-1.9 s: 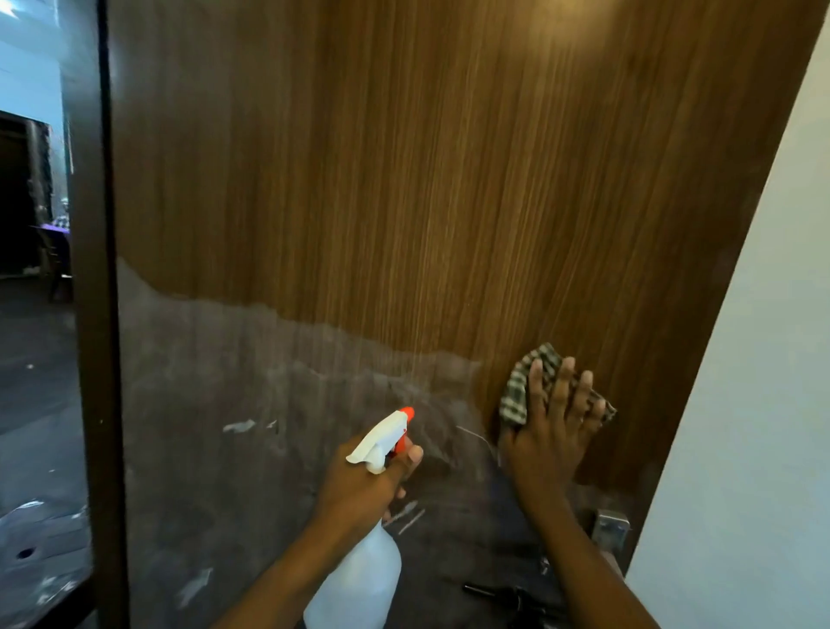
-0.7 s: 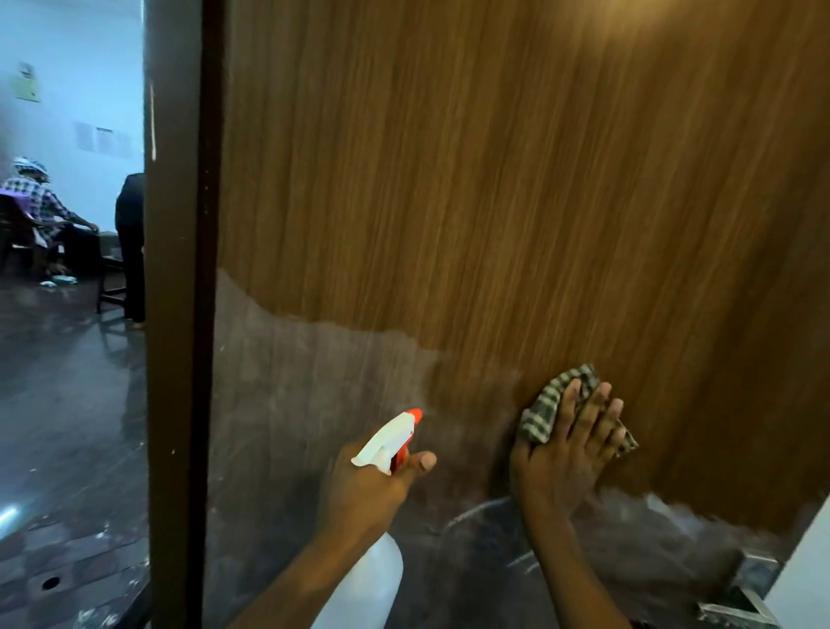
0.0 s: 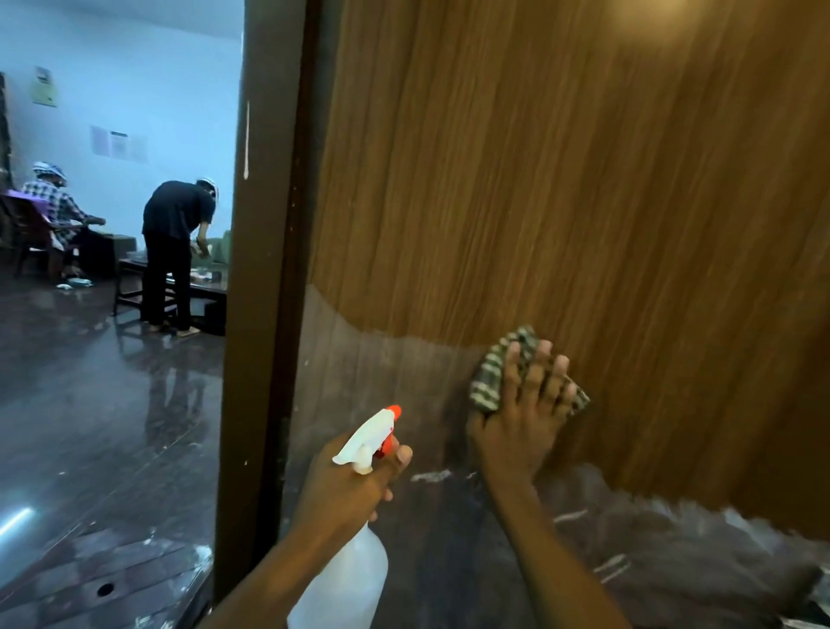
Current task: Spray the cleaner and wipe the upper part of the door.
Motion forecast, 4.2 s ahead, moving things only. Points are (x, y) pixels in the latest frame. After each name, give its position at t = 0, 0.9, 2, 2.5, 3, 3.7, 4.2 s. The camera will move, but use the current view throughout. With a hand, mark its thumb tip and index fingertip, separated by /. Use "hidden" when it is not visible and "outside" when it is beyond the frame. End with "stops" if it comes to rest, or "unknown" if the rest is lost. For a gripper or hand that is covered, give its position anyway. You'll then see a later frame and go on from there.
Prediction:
white spray bottle with red nozzle: (350, 534) (225, 502) outside (284, 614) (281, 603) (432, 598) (509, 620)
green checked cloth: (519, 372) (377, 343) (456, 478) (415, 503) (372, 510) (607, 477) (690, 545)
left hand: (407, 445)/(388, 439) (275, 408)/(269, 382) (345, 533)/(322, 505) (346, 522)/(326, 503) (336, 516)/(320, 492) (494, 525)/(472, 509) (578, 548)/(542, 508)
right hand: (484, 386)/(520, 343) (354, 367)/(364, 318) (441, 505)/(455, 456) (408, 527)/(402, 477) (369, 529)/(355, 487) (571, 473)/(635, 465) (658, 527)/(730, 553)

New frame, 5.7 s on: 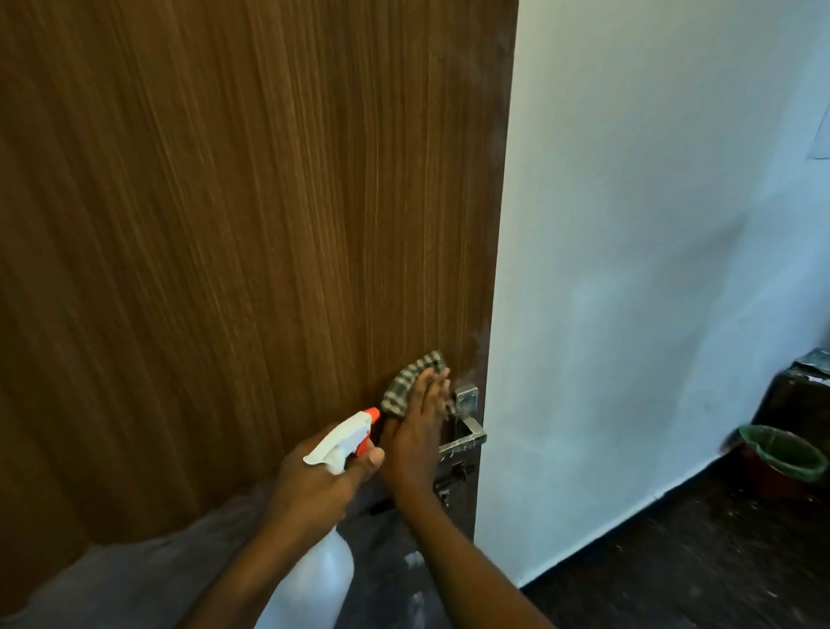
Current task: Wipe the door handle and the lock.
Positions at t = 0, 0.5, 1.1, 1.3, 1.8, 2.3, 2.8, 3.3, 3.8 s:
white spray bottle with red nozzle: (319, 538) (422, 510) (442, 515) (454, 519) (466, 515) (467, 529) (457, 536) (472, 543) (481, 546)
green checked cloth: (415, 384) (504, 358) (497, 402) (494, 384) (492, 398) (492, 406) (457, 416) (472, 415) (517, 418)
left hand: (381, 447)/(351, 428) (456, 419)/(425, 410) (469, 424)/(438, 420) (483, 430)/(454, 426) (494, 436)/(459, 440) (490, 441)/(438, 443) (469, 443)/(423, 454) (484, 447)/(436, 455) (492, 453)/(452, 457)
right hand: (394, 401)/(435, 369) (508, 364)/(515, 344) (493, 414)/(490, 389) (494, 384)/(494, 367) (489, 402)/(488, 389) (493, 411)/(495, 401) (463, 450)/(455, 419) (474, 434)/(472, 413) (519, 415)/(518, 407)

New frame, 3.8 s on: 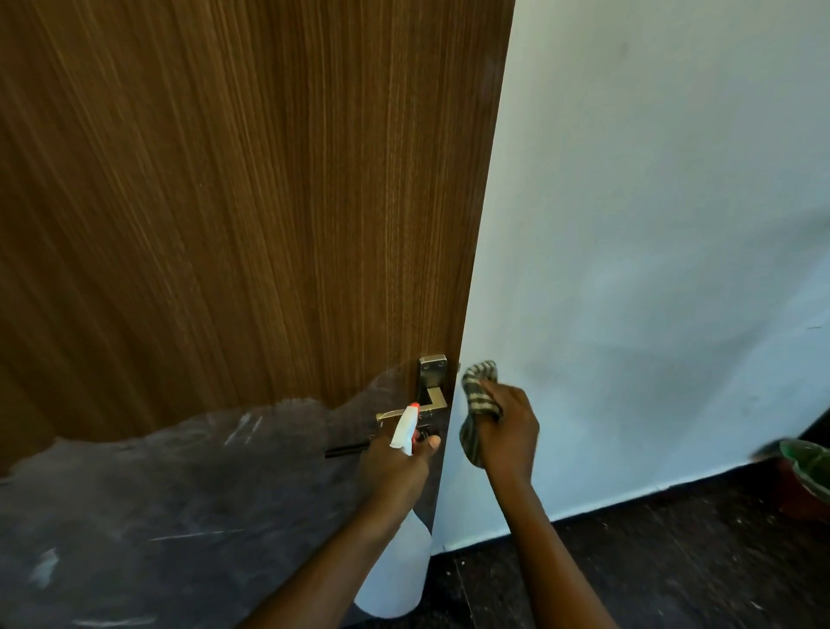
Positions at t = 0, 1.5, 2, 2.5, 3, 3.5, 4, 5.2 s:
white spray bottle with red nozzle: (398, 519) (350, 565) (330, 591) (325, 582) (290, 580) (260, 573) (253, 561) hidden
green checked cloth: (479, 399) (400, 423) (404, 427) (411, 430) (422, 429) (354, 430) (352, 435) hidden
left hand: (433, 432)/(397, 426) (373, 479)/(355, 470) (347, 509)/(336, 495) (339, 503)/(329, 481) (305, 501)/(301, 488) (285, 498)/(279, 472) (288, 487)/(273, 470) unknown
right hand: (481, 397)/(483, 388) (393, 450)/(389, 425) (394, 433)/(418, 409) (406, 424)/(422, 406) (433, 421)/(447, 408) (370, 432)/(368, 426) (372, 434)/(366, 431) unknown

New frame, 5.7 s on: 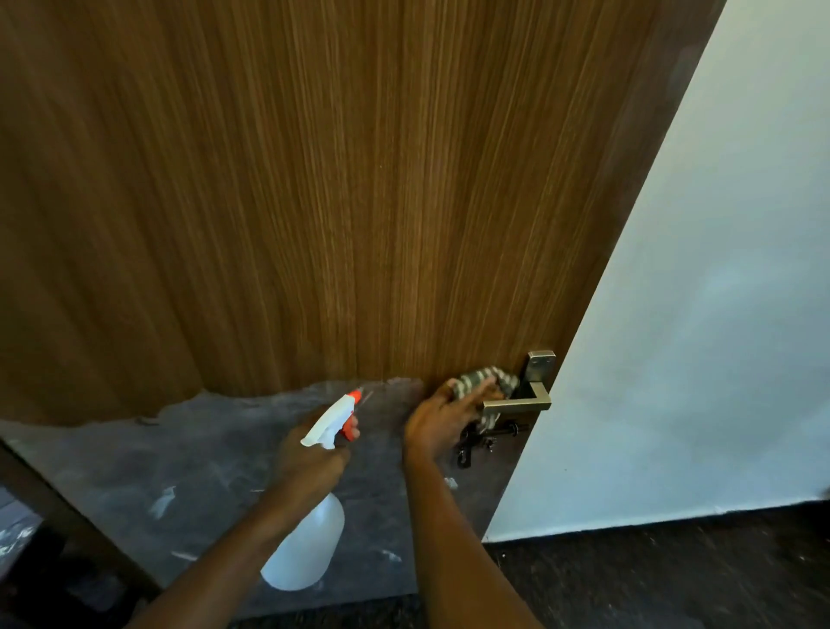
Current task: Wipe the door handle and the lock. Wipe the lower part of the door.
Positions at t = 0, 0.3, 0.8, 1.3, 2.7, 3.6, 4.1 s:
white spray bottle with red nozzle: hidden hidden (303, 560) (243, 554) (142, 527) (65, 563) (4, 593)
green checked cloth: hidden hidden (455, 386) (384, 389) (299, 410) (165, 440) (70, 444)

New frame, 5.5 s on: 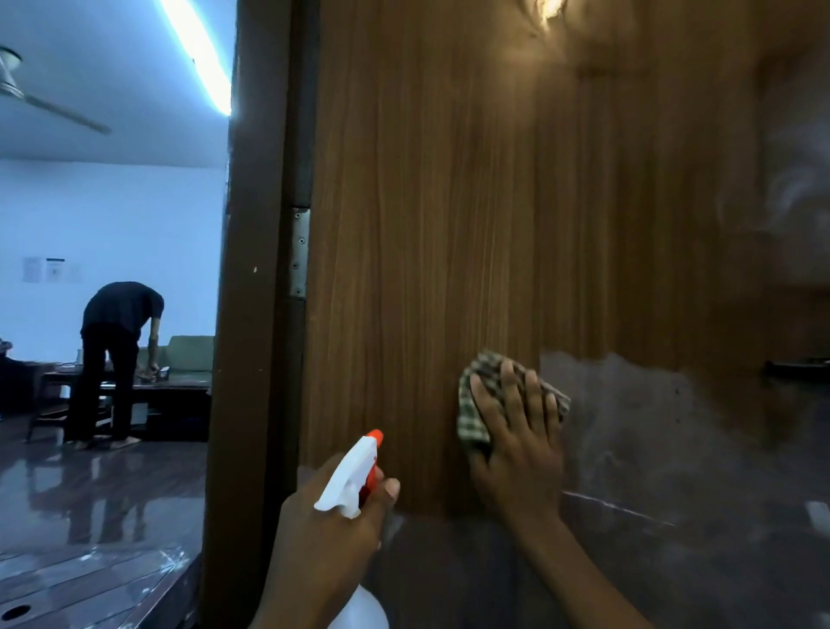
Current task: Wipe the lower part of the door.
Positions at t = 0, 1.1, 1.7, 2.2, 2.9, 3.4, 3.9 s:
white spray bottle with red nozzle: (346, 551) (532, 528) (641, 546) (733, 547) (770, 525) (777, 513) (784, 509)
green checked cloth: (506, 399) (634, 357) (737, 405) (733, 412) outside (770, 395) (819, 408)
left hand: (398, 483)/(374, 472) (565, 463)/(540, 437) (685, 472)/(614, 434) (778, 465)/(703, 435) outside/(756, 401) outside/(762, 396) (824, 426)/(754, 414)
right hand: (472, 432)/(481, 376) (593, 381)/(619, 333) (692, 429)/(722, 381) (688, 438)/(710, 389) (795, 413)/(828, 384) (737, 445)/(756, 422) (771, 436)/(796, 395)

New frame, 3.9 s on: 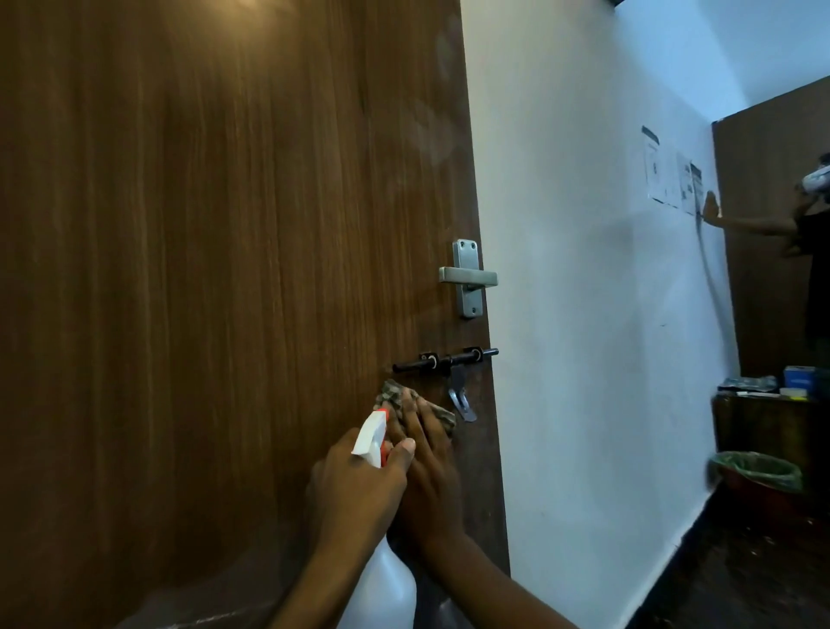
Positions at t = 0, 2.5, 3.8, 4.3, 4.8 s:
white spray bottle with red nozzle: (376, 538) (487, 526) (529, 519) (491, 616) outside
green checked cloth: (414, 409) (499, 390) (495, 375) (487, 439) (487, 462)
left hand: (408, 432)/(367, 425) (523, 444)/(460, 425) (546, 441)/(507, 423) (496, 540)/(487, 551) (481, 560)/(433, 550)
right hand: (377, 449)/(397, 398) (516, 405)/(517, 387) (494, 393)/(489, 357) (461, 463)/(473, 420) (453, 491)/(467, 440)

